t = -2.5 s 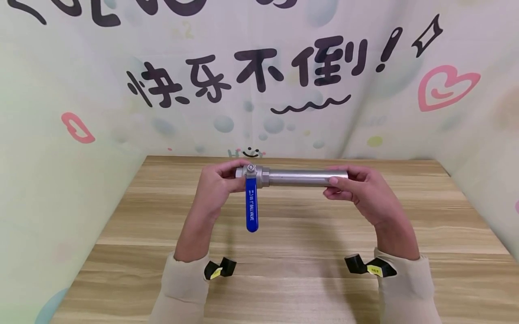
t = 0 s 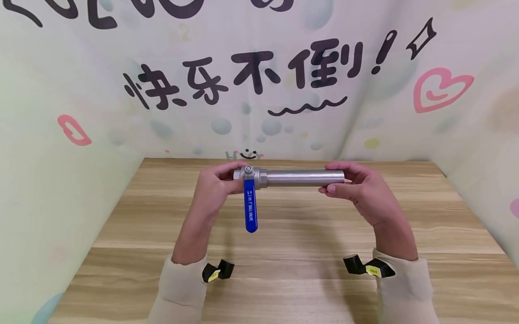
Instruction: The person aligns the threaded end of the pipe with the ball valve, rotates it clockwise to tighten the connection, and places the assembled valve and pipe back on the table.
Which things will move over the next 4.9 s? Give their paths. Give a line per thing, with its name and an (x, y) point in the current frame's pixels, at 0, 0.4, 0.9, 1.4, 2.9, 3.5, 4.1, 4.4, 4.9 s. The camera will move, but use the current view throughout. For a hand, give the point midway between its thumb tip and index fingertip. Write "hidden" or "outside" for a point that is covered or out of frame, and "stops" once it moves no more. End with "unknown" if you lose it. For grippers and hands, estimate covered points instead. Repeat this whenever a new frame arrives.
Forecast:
left hand: (248, 173) (248, 173) (248, 173) (248, 174) (248, 175) (247, 175) (249, 176) (250, 178) (251, 187)
right hand: (324, 179) (325, 179) (325, 178) (323, 178) (324, 176) (322, 181) (322, 182) (322, 185) (319, 190)

